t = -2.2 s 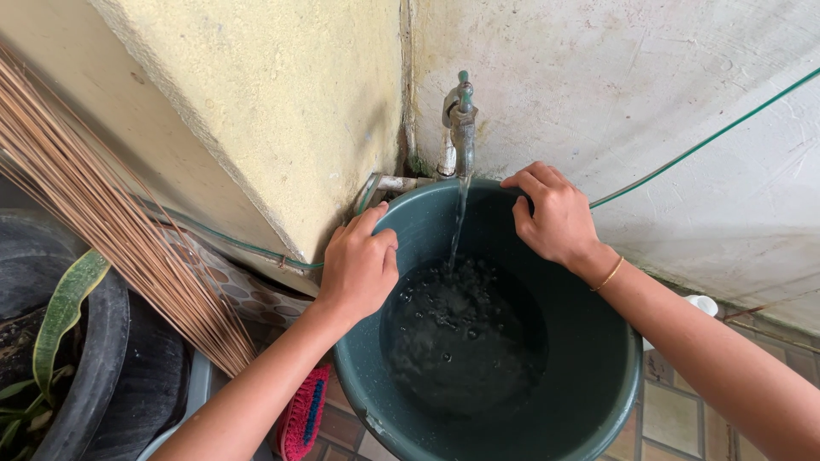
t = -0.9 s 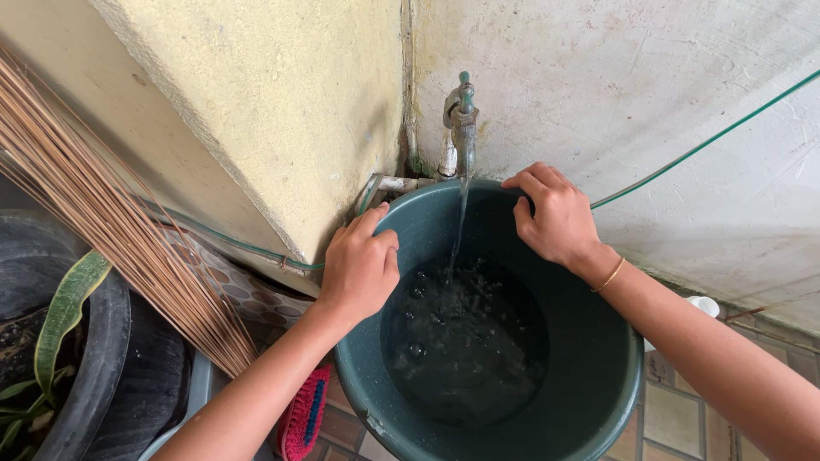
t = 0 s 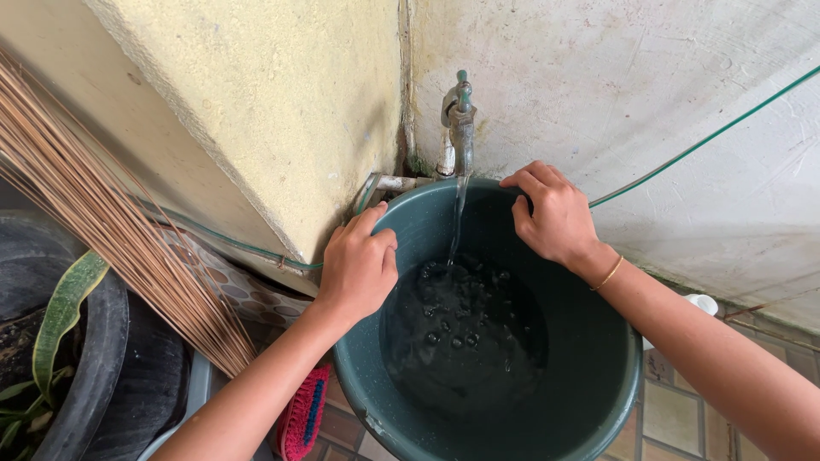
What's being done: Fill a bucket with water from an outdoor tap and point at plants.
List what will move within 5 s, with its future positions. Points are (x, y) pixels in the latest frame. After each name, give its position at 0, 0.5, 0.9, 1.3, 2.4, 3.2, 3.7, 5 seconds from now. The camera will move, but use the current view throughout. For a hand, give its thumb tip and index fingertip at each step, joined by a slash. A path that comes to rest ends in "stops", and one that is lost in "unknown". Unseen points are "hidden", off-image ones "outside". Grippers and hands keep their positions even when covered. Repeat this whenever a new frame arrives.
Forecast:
left hand: (387, 246)/(389, 249) (387, 246)/(388, 249) (387, 246)/(388, 249) (387, 246)/(389, 250) (388, 246)/(390, 250) (392, 238)/(387, 176) (411, 263)/(414, 203) (408, 269)/(419, 217)

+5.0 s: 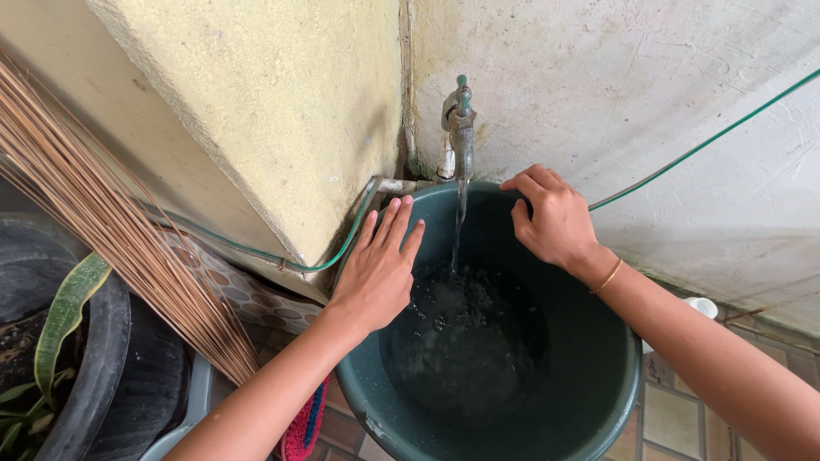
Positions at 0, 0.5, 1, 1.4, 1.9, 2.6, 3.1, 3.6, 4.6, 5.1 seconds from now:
left hand: (405, 271)/(416, 219) (403, 251)/(410, 207) (392, 233)/(384, 202) (390, 240)/(387, 189) (394, 239)/(390, 198) stops
right hand: (522, 203)/(508, 190) (522, 204)/(508, 192) (522, 203)/(508, 191) (522, 207)/(513, 151) (511, 215)/(488, 168) (514, 216)/(490, 174) stops

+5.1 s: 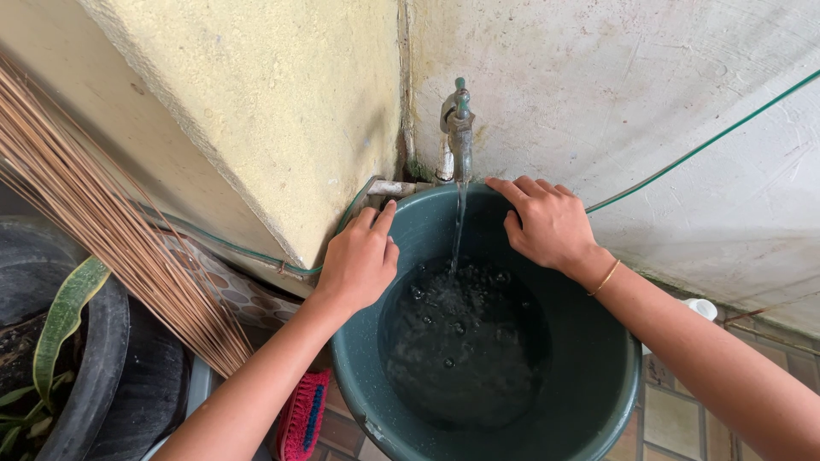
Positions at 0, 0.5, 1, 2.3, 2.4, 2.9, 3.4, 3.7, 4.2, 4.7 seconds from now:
left hand: (390, 241)/(390, 202) (389, 241)/(389, 202) (377, 249)/(376, 265) (380, 253)/(377, 272) (382, 253)/(378, 271) (386, 255)/(377, 270) stops

